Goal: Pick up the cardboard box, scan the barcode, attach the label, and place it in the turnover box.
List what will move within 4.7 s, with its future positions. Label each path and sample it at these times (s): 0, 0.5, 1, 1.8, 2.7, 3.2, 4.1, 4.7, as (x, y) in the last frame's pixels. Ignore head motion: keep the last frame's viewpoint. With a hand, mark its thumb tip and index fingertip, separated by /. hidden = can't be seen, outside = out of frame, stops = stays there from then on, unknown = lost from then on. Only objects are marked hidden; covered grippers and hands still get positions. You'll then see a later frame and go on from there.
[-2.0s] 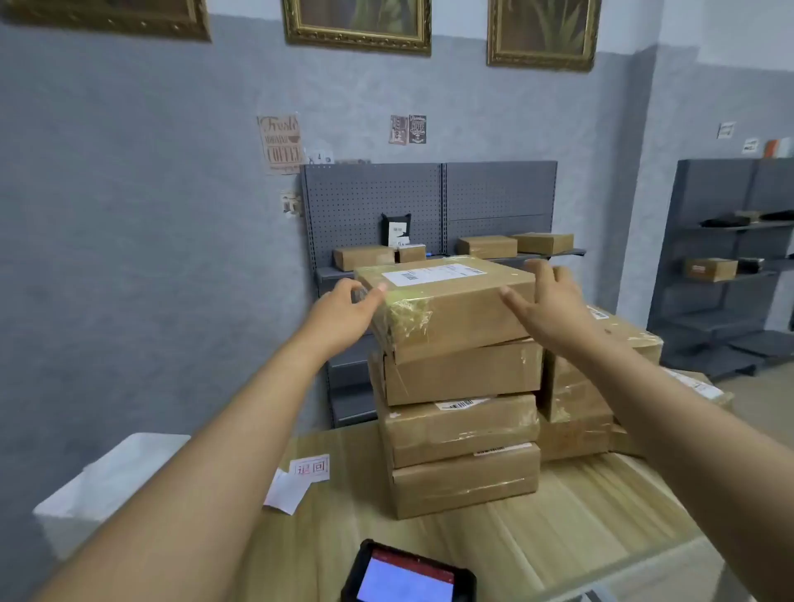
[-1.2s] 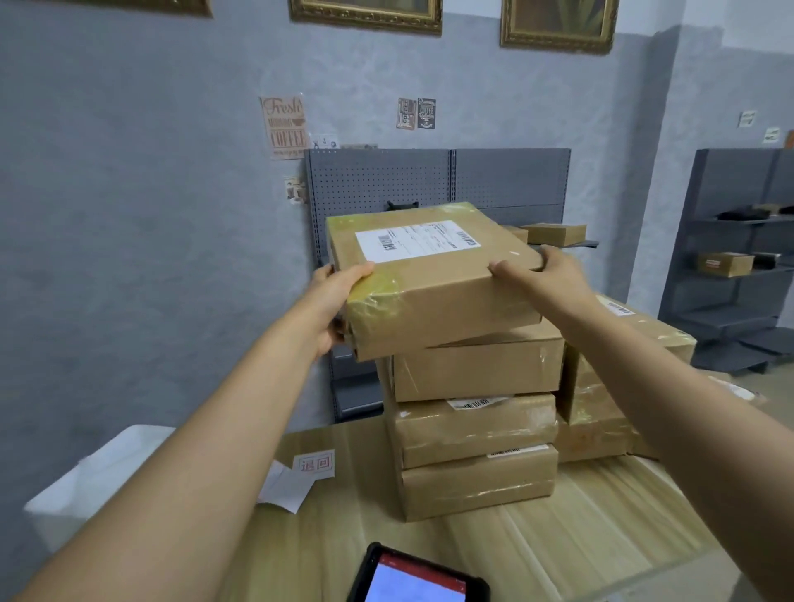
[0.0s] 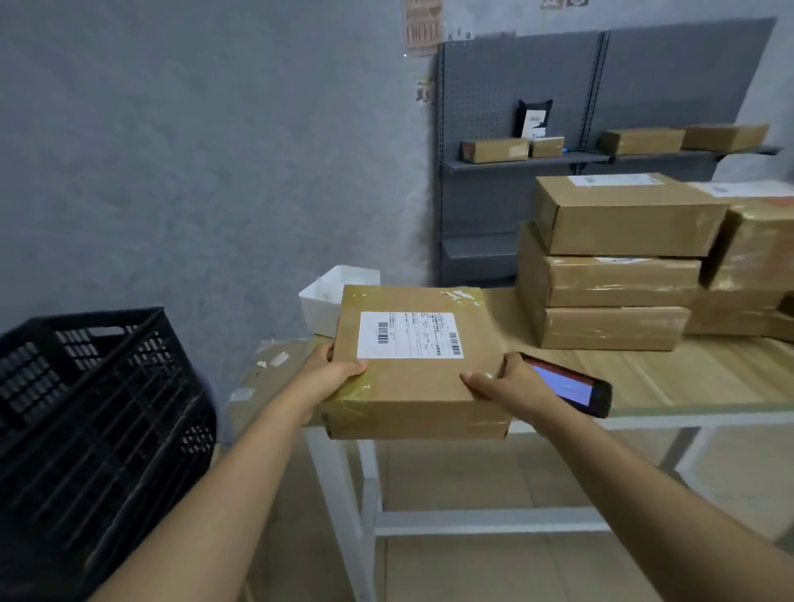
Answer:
black handheld barcode scanner: (561, 385) (561, 385) (546, 380) (509, 338) (538, 353) (548, 355) (516, 351) (499, 334)
left hand: (368, 361)/(349, 341) (377, 356)/(340, 348) (375, 361)/(336, 345) (378, 358)/(342, 344) (379, 356)/(348, 342) (380, 355)/(352, 342) (381, 354)/(349, 350) (384, 346)/(348, 335)
right hand: (463, 373)/(488, 368) (495, 348)/(503, 356) (537, 405)/(554, 358) (490, 357)/(517, 325) (520, 385)/(537, 323) (528, 390)/(546, 327) (501, 385)/(520, 318) (479, 367)/(499, 296)

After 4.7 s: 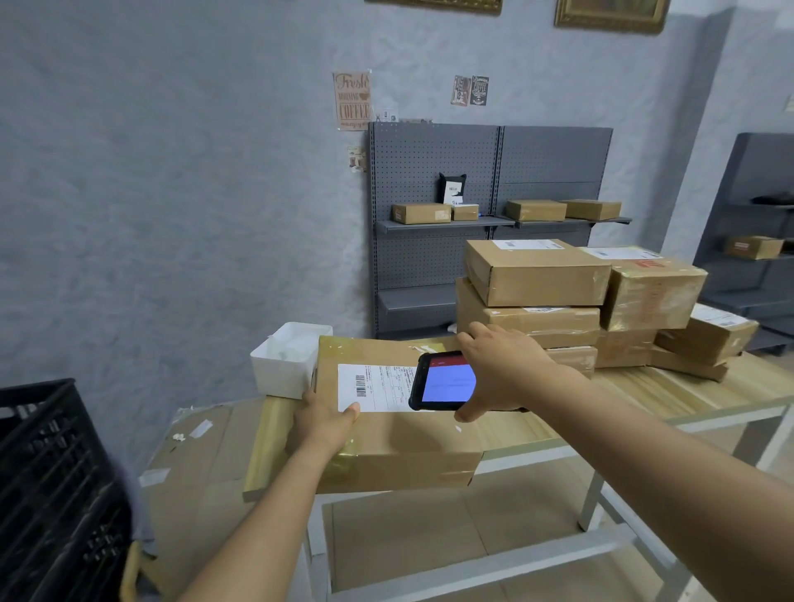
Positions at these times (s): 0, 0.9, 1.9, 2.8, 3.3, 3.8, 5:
cardboard box with yellow tape: (395, 412) (387, 429) stops
black handheld barcode scanner: (464, 382) (489, 410) (467, 374) stops
left hand: (353, 403)/(314, 395) (328, 391)/(311, 392) (356, 332)/(354, 337) (366, 306)/(374, 322) (379, 321)/(372, 312) (355, 336)/(358, 321) (366, 326)/(364, 326)
right hand: (451, 414)/(460, 348) (471, 425)/(503, 405) (399, 337)/(400, 335) (376, 326)/(376, 321) (385, 318)/(385, 314) (407, 306)/(406, 311) (392, 328)/(401, 338)

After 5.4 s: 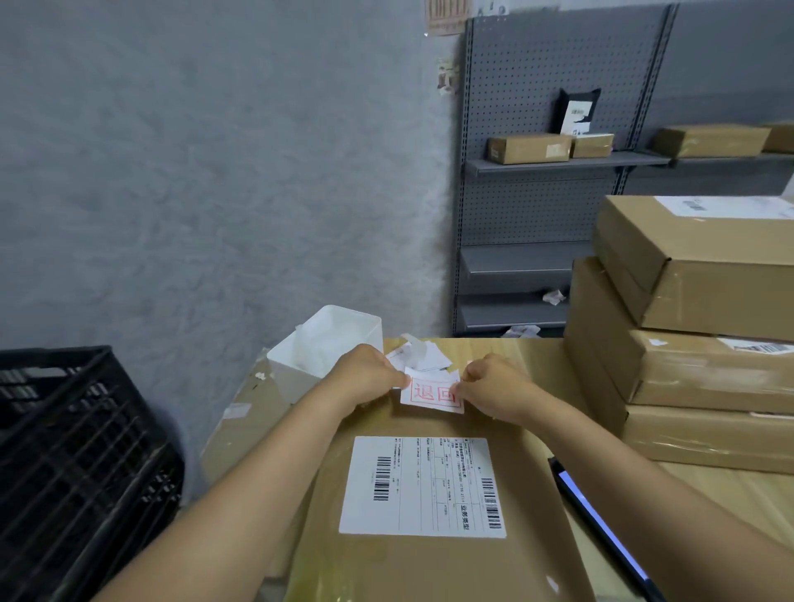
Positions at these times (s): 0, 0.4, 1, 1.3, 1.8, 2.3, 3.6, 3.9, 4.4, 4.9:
cardboard box with yellow tape: (434, 506) (434, 506) (431, 520) (432, 524) (391, 550) outside outside (1, 461) (20, 477) (7, 489)
white sticker with red characters: (433, 391) (431, 409) (430, 410) (431, 413) (391, 424) (31, 464) outside (33, 404) (51, 426) outside
left hand: (407, 377)/(392, 386) (403, 392)/(392, 375) (353, 427)/(347, 407) (343, 452)/(326, 479) (291, 476)/(280, 479) outside outside outside outside outside
right hand: (453, 387)/(466, 397) (447, 398)/(463, 381) (514, 415)/(526, 386) (513, 453)/(538, 461) (480, 494)/(516, 475) (123, 533)/(206, 498) (2, 409)/(67, 400) (41, 443)/(103, 426) (38, 478)/(107, 445) outside

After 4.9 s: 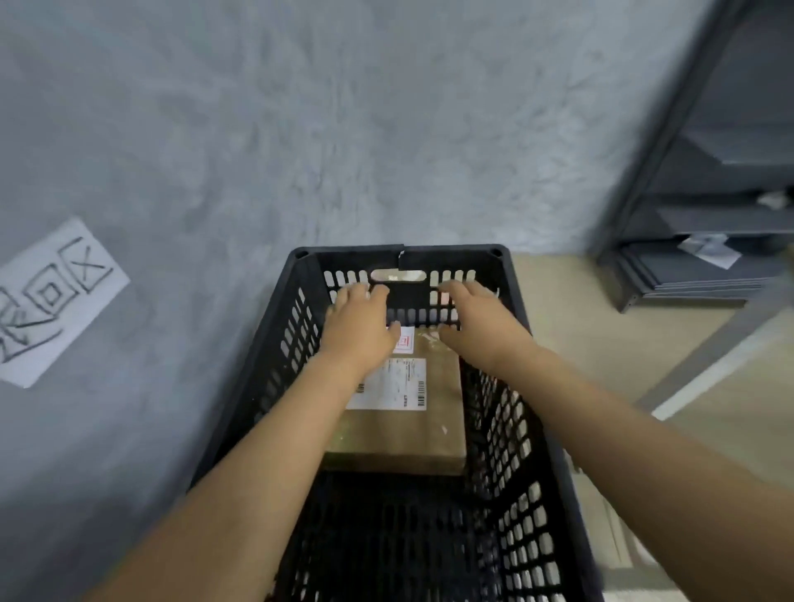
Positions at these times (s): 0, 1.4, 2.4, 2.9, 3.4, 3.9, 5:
left hand: (397, 319)/(384, 285) outside outside outside outside outside outside
right hand: (439, 321)/(439, 276) outside outside outside outside outside outside

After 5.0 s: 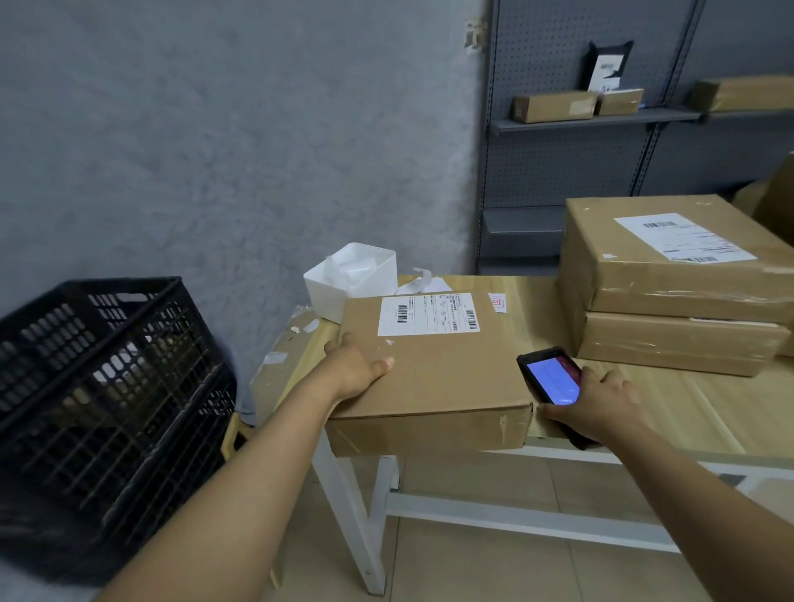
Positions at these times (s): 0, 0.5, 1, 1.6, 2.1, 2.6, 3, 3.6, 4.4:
black handheld barcode scanner: (561, 391) (544, 325) (495, 326) (500, 331) (498, 324) (530, 329) (558, 392) stops
left hand: (390, 355)/(352, 331) (390, 355)/(351, 331) (390, 355)/(349, 333) (389, 355)/(349, 332) (388, 354)/(350, 333) (387, 357)/(349, 336) (388, 358)/(348, 334) (378, 342)/(350, 327) (413, 282)/(414, 283)
right hand: (537, 404)/(581, 383) (523, 345)/(565, 310) (496, 360)/(500, 300) (491, 364)/(506, 314) (495, 356)/(504, 304) (511, 351)/(546, 313) (533, 401)/(577, 386) (522, 339)/(555, 335) (420, 281)/(436, 273)

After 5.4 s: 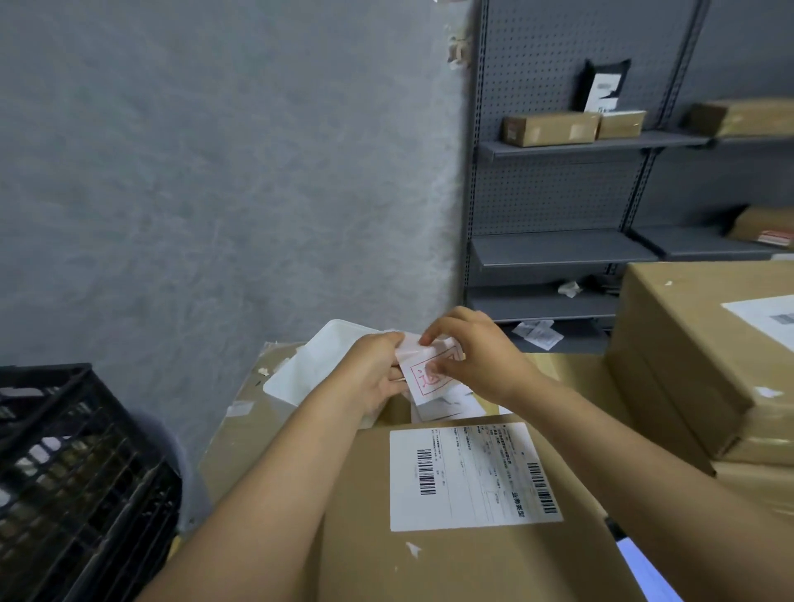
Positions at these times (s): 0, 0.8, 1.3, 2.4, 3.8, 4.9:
plain cardboard box with shipping label: (471, 528) (471, 528) (471, 528) (471, 528) outside outside
white sticker with red characters: (431, 370) (455, 378) (470, 422) (363, 471) (106, 576) outside
left hand: (398, 338)/(410, 345) (347, 368)/(337, 350) (357, 340)/(355, 339) (339, 455)/(335, 434) outside outside
right hand: (430, 364)/(421, 341) (459, 364)/(464, 366) (459, 390)/(469, 398) (362, 455)/(365, 406) outside/(422, 571) outside

